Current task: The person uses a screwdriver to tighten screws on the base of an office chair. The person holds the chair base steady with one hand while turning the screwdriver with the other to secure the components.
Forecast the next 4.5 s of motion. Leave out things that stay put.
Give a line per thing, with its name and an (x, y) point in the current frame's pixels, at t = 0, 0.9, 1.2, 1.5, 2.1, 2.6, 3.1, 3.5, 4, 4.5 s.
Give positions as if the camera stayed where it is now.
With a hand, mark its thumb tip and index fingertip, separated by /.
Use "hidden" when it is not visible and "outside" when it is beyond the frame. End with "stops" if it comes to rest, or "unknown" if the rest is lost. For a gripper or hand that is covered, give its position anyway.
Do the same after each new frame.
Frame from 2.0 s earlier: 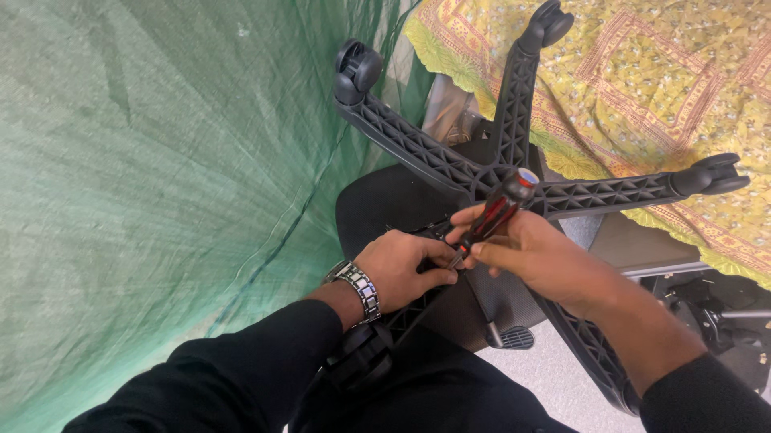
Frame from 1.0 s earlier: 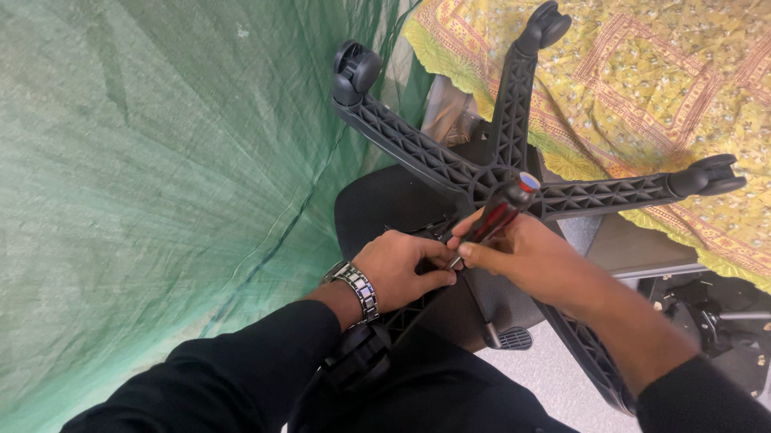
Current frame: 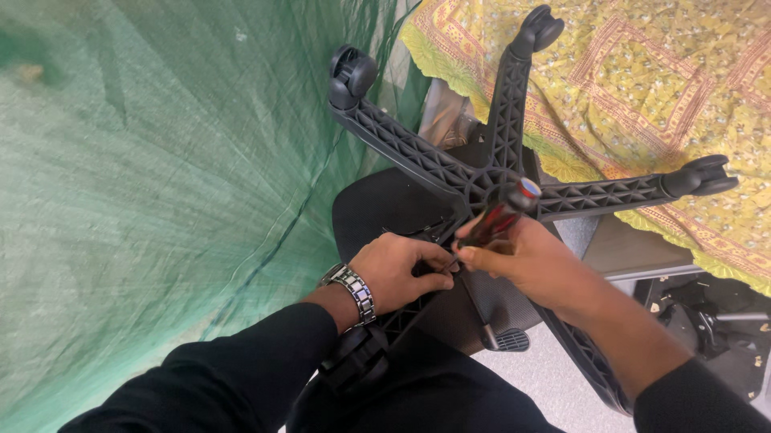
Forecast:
right hand: (468, 255)/(461, 237) (469, 255)/(456, 223) (463, 252)/(473, 241) (459, 254)/(462, 245) (463, 253)/(454, 235) (470, 255)/(469, 237) (462, 250)/(452, 229) (455, 252)/(452, 235) (452, 255)/(454, 242) (461, 252)/(443, 228)

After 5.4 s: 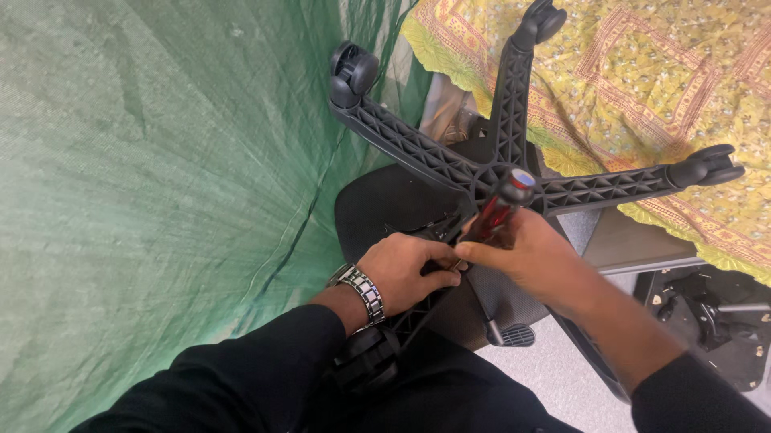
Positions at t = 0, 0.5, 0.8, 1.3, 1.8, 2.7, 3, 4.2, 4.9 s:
red and black screwdriver: (492, 218) (497, 216) (500, 221) (503, 222) (594, 212) (560, 183) (560, 184) (532, 173) (544, 170)
left hand: (459, 278)/(459, 266) (457, 278)/(457, 266) (457, 277)/(458, 265) (456, 276)/(459, 263) (463, 271)/(469, 250) (490, 218)/(491, 204) (493, 220)/(494, 204) (497, 215)/(495, 202) (495, 206)/(494, 194)
right hand: (466, 249)/(467, 236) (467, 251)/(454, 226) (467, 249)/(475, 241) (475, 251)/(468, 237) (558, 218)/(556, 220) (527, 196)/(534, 188) (521, 201)/(529, 193) (503, 197)/(513, 197) (519, 199)/(511, 177)

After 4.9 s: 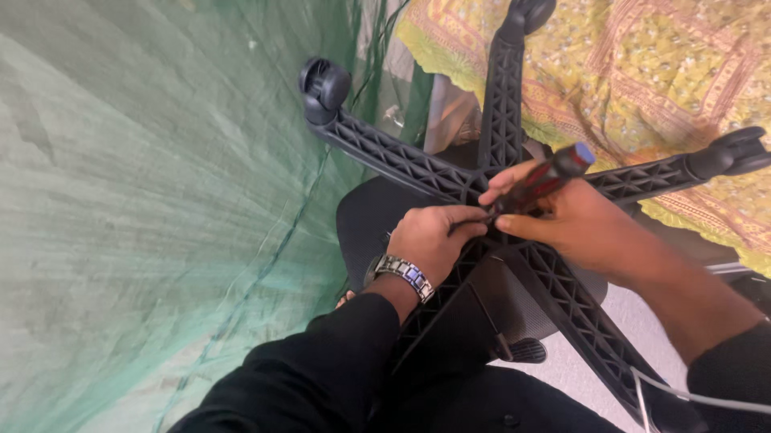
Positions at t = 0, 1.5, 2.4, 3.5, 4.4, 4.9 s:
right hand: (504, 222)/(496, 196) (494, 214)/(487, 196) (487, 219)/(489, 206) (492, 222)/(480, 203) (494, 220)/(498, 206) (488, 218)/(498, 211)

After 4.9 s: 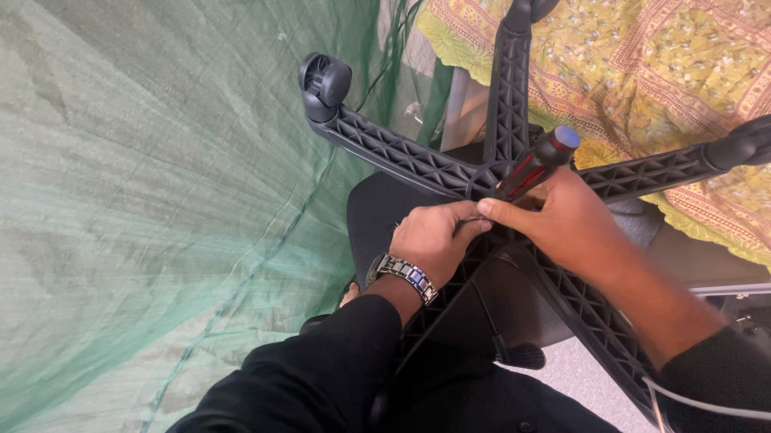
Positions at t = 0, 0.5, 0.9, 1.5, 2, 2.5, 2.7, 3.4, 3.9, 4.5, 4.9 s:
right hand: (492, 212)/(503, 205) (496, 212)/(490, 190) (490, 211)/(484, 194) (497, 213)/(488, 194) (491, 210)/(498, 204) (487, 215)/(488, 210) (491, 211)/(484, 192) stops

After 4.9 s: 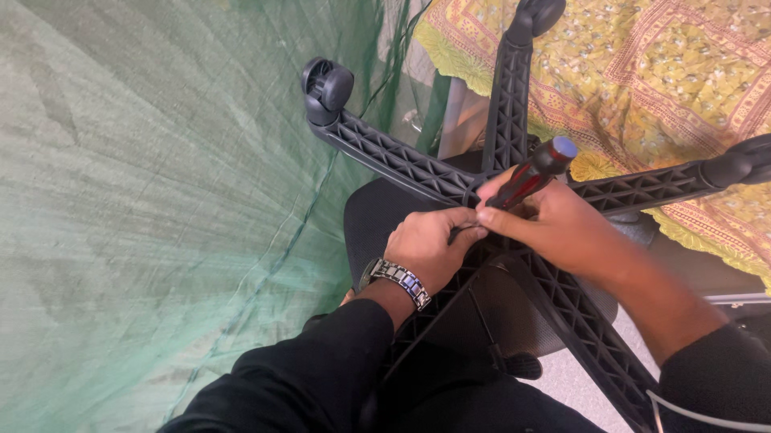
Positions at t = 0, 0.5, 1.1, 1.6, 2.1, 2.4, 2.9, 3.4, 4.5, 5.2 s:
right hand: (485, 219)/(484, 201) (487, 220)/(479, 204) (480, 220)/(495, 213) (478, 216)/(491, 208) (481, 215)/(485, 199) (479, 215)/(488, 206) (477, 215)/(493, 196) (481, 213)/(496, 196) (488, 219)/(479, 190) (485, 207)/(481, 196)

